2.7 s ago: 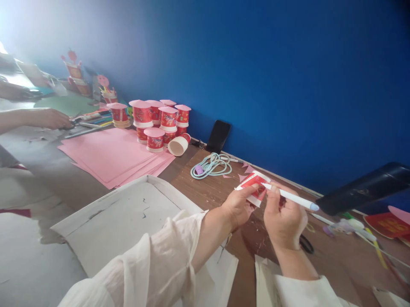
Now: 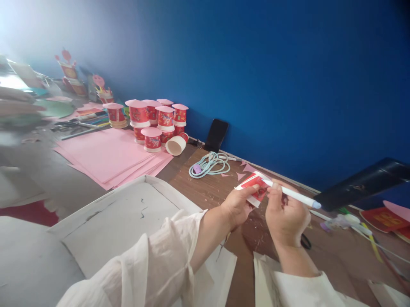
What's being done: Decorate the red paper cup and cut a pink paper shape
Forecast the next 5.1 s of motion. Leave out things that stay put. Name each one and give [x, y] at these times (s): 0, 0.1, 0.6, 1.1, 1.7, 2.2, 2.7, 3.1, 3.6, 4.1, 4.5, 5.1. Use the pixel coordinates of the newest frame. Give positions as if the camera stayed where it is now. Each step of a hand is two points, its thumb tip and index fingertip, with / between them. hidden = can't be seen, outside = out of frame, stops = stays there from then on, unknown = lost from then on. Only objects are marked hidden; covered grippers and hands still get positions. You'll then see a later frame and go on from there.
white marker pen: [291, 194] [292, 194] [294, 194] [295, 194] [294, 195] [293, 196] [289, 195] [290, 195] [284, 196] [280, 196] [284, 198] [284, 200]
left hand: [261, 185]/[260, 183] [261, 185]/[260, 183] [260, 185]/[259, 182] [258, 184]/[259, 181] [257, 183]/[258, 181] [257, 183]/[257, 180] [259, 185]/[258, 182] [259, 184]/[258, 182] [259, 184]/[258, 182] [258, 185]/[255, 183] [253, 182]/[253, 181] [258, 185]/[264, 185]
right hand: [275, 185]/[274, 183] [275, 185]/[274, 183] [277, 185]/[274, 184] [278, 185]/[275, 184] [276, 186]/[274, 183] [277, 187]/[276, 181] [273, 187]/[273, 180] [274, 186]/[271, 182] [271, 186]/[268, 183] [267, 188]/[265, 183] [271, 188]/[269, 182] [278, 186]/[263, 186]

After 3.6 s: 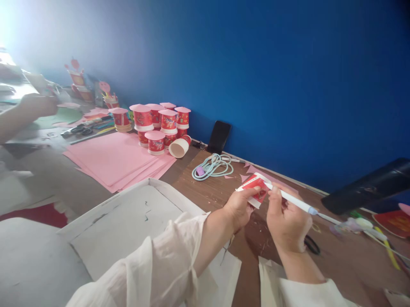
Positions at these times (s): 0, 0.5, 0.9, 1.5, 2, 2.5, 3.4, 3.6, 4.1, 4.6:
red paper cup: [254, 188] [254, 188] [252, 187] [263, 194] [267, 192] [258, 188] [262, 189] [264, 193] [262, 192] [259, 192]
white marker pen: [290, 198] [286, 198] [290, 200] [290, 203] [295, 206] [292, 210] [304, 204] [293, 203] [294, 201] [303, 213]
left hand: [264, 186]/[262, 184] [262, 187]/[260, 185] [258, 184]/[257, 183] [262, 186]/[269, 187] [286, 201]/[281, 193] [269, 188]/[264, 182] [268, 189]/[265, 184] [271, 190]/[271, 187] [273, 190]/[272, 188] [266, 189]/[263, 185]
right hand: [276, 188]/[273, 184] [272, 190]/[269, 185] [277, 191]/[274, 183] [284, 187]/[268, 188] [293, 189]/[275, 190] [283, 195]/[286, 186] [293, 191]/[294, 183] [282, 190]/[281, 182] [287, 190]/[288, 184] [286, 197]/[290, 189]

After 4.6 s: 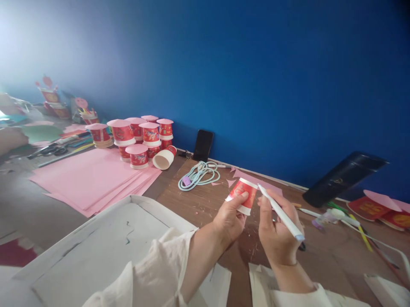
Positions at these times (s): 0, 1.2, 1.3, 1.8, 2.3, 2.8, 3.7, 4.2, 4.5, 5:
right hand: [264, 199]/[267, 191] [263, 199]/[265, 194] [264, 199]/[265, 194] [264, 199]/[266, 194] [262, 198]/[263, 194] [262, 198]/[263, 194] [260, 199]/[260, 195] [259, 198]/[258, 196] stops

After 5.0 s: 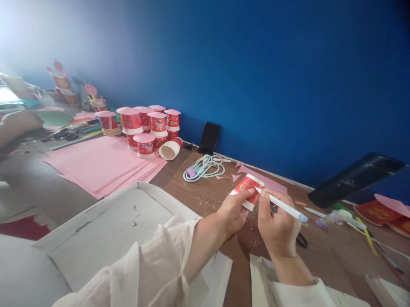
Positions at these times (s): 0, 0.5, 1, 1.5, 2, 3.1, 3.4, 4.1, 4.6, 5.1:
red paper cup: [247, 191] [247, 191] [249, 192] [252, 195] stops
white marker pen: [281, 204] [278, 203] [296, 204] [297, 203] [297, 203] [297, 204] [299, 203] [302, 204] stops
right hand: [263, 193]/[263, 191] [261, 194]/[261, 192] [276, 193]/[276, 189] [276, 192]/[274, 189] [276, 191]/[273, 188] [275, 192]/[273, 188] [276, 193]/[275, 189] [279, 193]/[279, 190] stops

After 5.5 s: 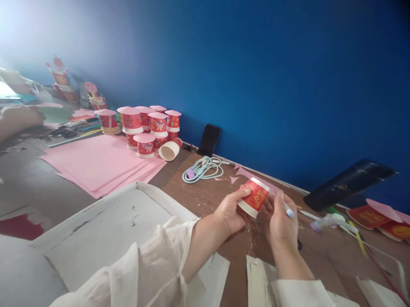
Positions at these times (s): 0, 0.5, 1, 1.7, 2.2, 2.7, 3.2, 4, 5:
left hand: [250, 190]/[255, 191] [263, 195]/[263, 194] [253, 192]/[253, 189] [257, 193]/[257, 189] stops
right hand: [278, 191]/[272, 191] [270, 194]/[266, 193] [271, 199]/[278, 186] stops

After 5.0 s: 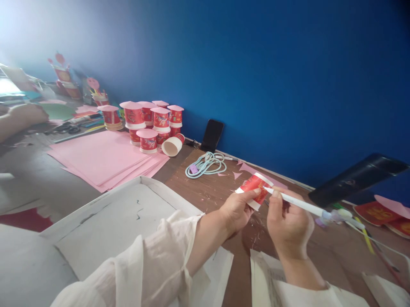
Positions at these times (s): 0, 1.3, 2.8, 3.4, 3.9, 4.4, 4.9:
white marker pen: [297, 202] [287, 205] [291, 204] [294, 204] [296, 205] [295, 206] [293, 205]
left hand: [263, 188]/[260, 186] [267, 191]/[263, 188] [264, 189]/[262, 187] [262, 188]/[260, 186] [263, 189]/[260, 186] [267, 193]/[263, 188] [269, 194]/[265, 189]

